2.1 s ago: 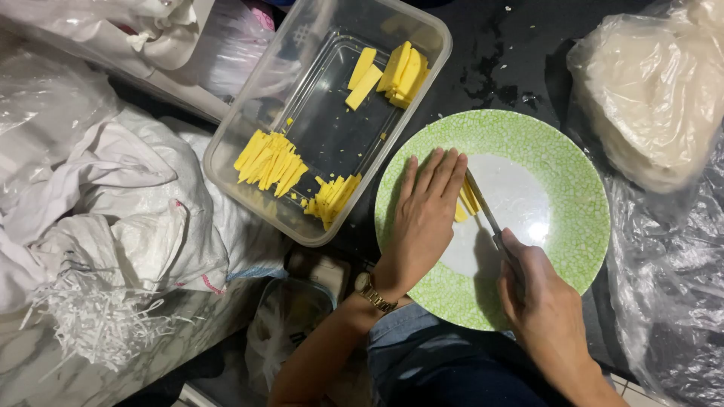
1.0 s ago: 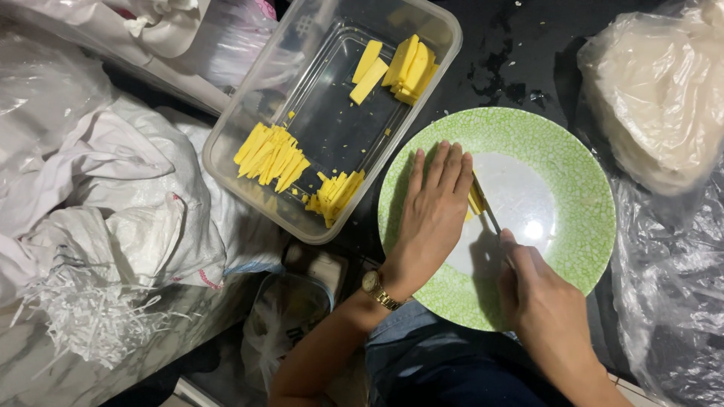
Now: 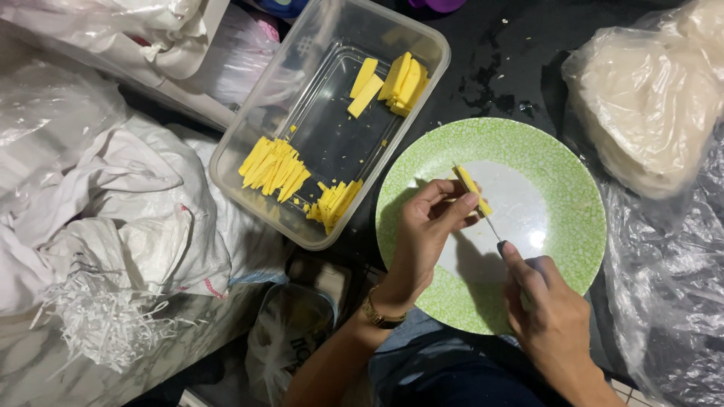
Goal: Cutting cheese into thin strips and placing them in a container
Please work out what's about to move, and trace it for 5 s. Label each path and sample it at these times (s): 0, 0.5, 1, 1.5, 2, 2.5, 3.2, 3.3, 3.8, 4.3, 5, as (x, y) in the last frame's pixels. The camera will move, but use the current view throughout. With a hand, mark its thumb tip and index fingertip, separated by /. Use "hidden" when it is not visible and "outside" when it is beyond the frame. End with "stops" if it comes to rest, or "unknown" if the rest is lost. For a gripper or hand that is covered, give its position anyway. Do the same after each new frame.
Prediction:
small kitchen knife: (498, 237) (493, 236) (504, 240) (500, 235) (503, 238) (500, 238) (483, 245) (482, 245) (479, 245) (478, 245) (480, 239)
bunch of yellow cheese strips: (473, 193) (469, 199) (469, 208) (452, 189) (472, 209) (481, 206) (463, 201) stops
left hand: (474, 200)/(474, 192) (467, 193)/(468, 175) (441, 221)/(466, 170) (479, 235)/(481, 185) (438, 205)/(480, 182) (445, 212)/(491, 205) (406, 212)/(450, 184) (408, 211)/(449, 187) (410, 211)/(446, 189) stops
right hand: (511, 277)/(509, 246) (509, 279)/(503, 244) (516, 277)/(514, 244) (512, 274)/(511, 242) (514, 281)/(514, 243) (511, 284)/(511, 244) (497, 288)/(495, 251) (495, 288)/(493, 251) (491, 287)/(487, 250) stops

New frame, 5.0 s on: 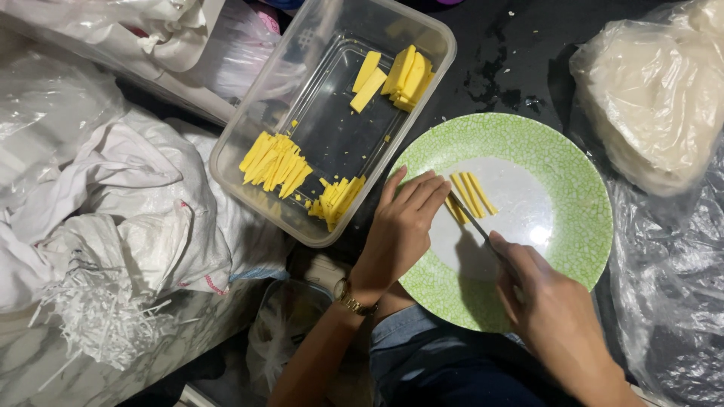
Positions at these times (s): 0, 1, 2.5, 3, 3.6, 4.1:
small kitchen knife: (485, 236) (489, 241) (523, 244) (515, 243) (484, 248) (476, 249)
left hand: (416, 204)/(449, 186) (420, 201)/(418, 162) (438, 224)/(466, 185) (441, 238)/(481, 209) (400, 227)/(442, 187) (406, 225)/(443, 188)
right hand: (498, 283)/(492, 242) (497, 287)/(498, 247) (538, 287)/(535, 252) (529, 284)/(525, 250) (499, 290)/(496, 255) (491, 289)/(487, 255)

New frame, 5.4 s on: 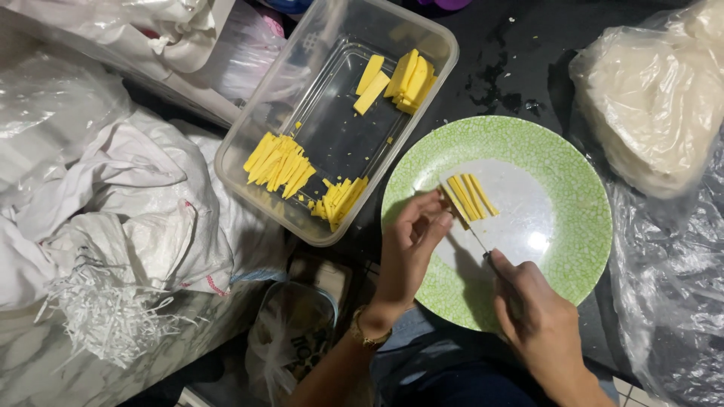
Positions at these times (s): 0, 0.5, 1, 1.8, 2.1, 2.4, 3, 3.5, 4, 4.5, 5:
small kitchen knife: (484, 249) (480, 253) (480, 249) (518, 236) (504, 244) (501, 254) (528, 240) (566, 230) (561, 231) stops
bunch of yellow cheese strips: (468, 199) (468, 202) (466, 202) (474, 199) (474, 199) (478, 202) (483, 206) (478, 212) (464, 227) (467, 238) (386, 194)
left hand: (449, 218)/(448, 201) (452, 211)/(455, 207) (455, 211)/(453, 204) (445, 206)/(431, 177) (443, 198)/(450, 164) (453, 219)/(482, 203) (477, 195)/(486, 190) (446, 214)/(500, 191) (439, 217)/(466, 222) (447, 223)/(459, 225) (449, 229)/(446, 243)
right hand: (500, 290)/(495, 256) (497, 289)/(492, 259) (497, 284)/(491, 255) (530, 273)/(531, 241) (520, 287)/(515, 249) (529, 290)/(508, 260) (548, 283)/(543, 256) (584, 277)/(578, 239) (582, 278)/(573, 239) (569, 272)/(566, 239) (567, 271)/(568, 238)

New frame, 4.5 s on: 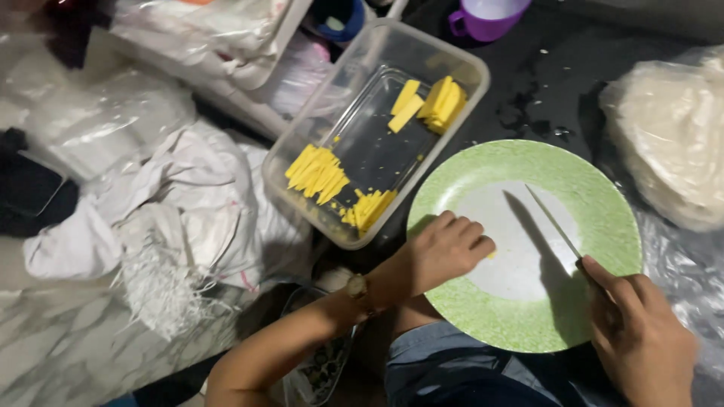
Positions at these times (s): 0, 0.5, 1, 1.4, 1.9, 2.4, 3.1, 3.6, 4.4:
small kitchen knife: (577, 254) (578, 255) (593, 253) (593, 253) (600, 257) (605, 260) (553, 265) (535, 262) (519, 261)
bunch of yellow cheese strips: (488, 252) (412, 204) (340, 159) (326, 161) hidden hidden hidden hidden hidden
yellow cheese slice: (406, 113) (406, 113) (406, 113) (406, 113) (416, 105) (416, 112) (493, 228) (498, 220) (500, 221)
left hand: (468, 236)/(479, 238) (470, 241)/(465, 254) (341, 167)/(348, 156) (310, 175)/(319, 150) (409, 126)/(402, 101) (405, 124)/(401, 101) (488, 258)/(486, 200) (483, 222)/(493, 188) (461, 226)/(497, 194)
right hand: (590, 295)/(588, 261) (588, 293)/(590, 260) (604, 294)/(607, 257) (604, 300)/(607, 256) (614, 295)/(616, 261) (620, 300)/(620, 265) (565, 305)/(566, 270) (540, 303)/(546, 264) (526, 302)/(531, 266)

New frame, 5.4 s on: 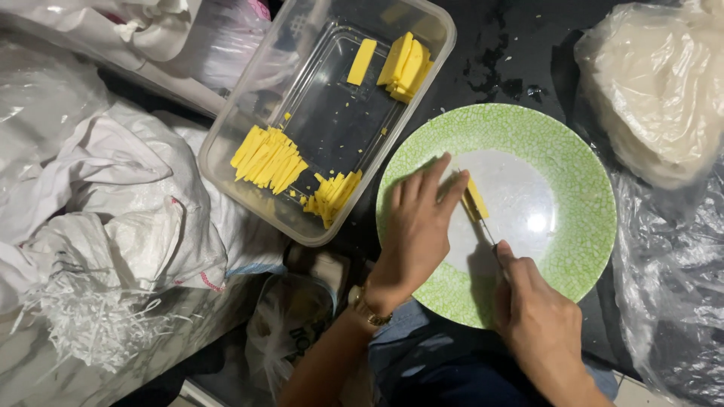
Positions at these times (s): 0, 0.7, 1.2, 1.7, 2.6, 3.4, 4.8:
small kitchen knife: (493, 243) (497, 236) (507, 233) (506, 232) (503, 231) (500, 239) (512, 242)
yellow cheese slice: (475, 200) (482, 202) (476, 197) (474, 197) (470, 197) (474, 197) (471, 216)
left hand: (432, 206)/(466, 171) (451, 213)/(484, 178) (440, 186)/(476, 167) (431, 191)/(471, 167) (432, 196)/(468, 165) (456, 199)/(451, 170) (475, 197)/(484, 185)
right hand: (494, 282)/(500, 249) (501, 275)/(507, 241) (519, 274)/(521, 239) (516, 270)/(518, 238) (510, 272)/(515, 238) (514, 278)/(516, 246) (525, 283)/(527, 252)

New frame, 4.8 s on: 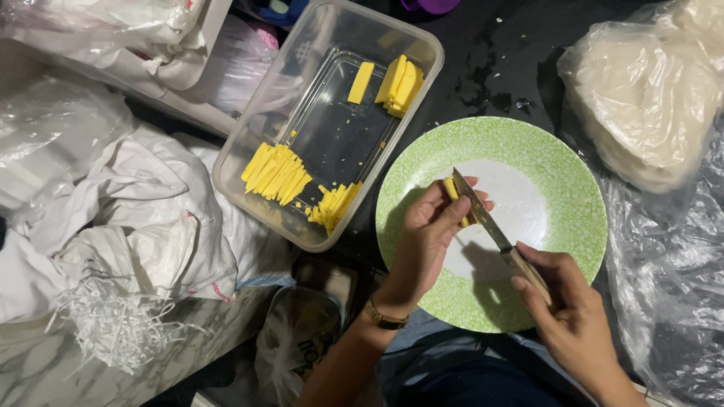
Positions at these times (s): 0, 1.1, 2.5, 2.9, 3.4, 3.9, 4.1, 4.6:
small kitchen knife: (505, 245) (541, 253) (492, 240) (490, 240) (489, 239) (489, 237) (490, 240) (486, 244)
yellow cheese slice: (463, 219) (463, 219) (458, 209) (458, 208) (457, 207) (459, 206) (460, 207) (447, 204)
few thin cheese strips: (452, 191) (332, 181) (304, 192) stops
left hand: (463, 201)/(473, 191) (345, 164)/(353, 167) (423, 213)/(454, 183) (420, 217)/(453, 181) (421, 212)/(450, 181) (429, 209)/(450, 180) (439, 208)/(452, 182) (448, 207)/(449, 188)
right hand: (518, 284)/(519, 254) (566, 300)/(554, 262) (505, 278)/(503, 245) (503, 278)/(501, 246) (499, 280)/(499, 249) (503, 274)/(496, 243) (502, 276)/(499, 248) (505, 288)/(499, 250)

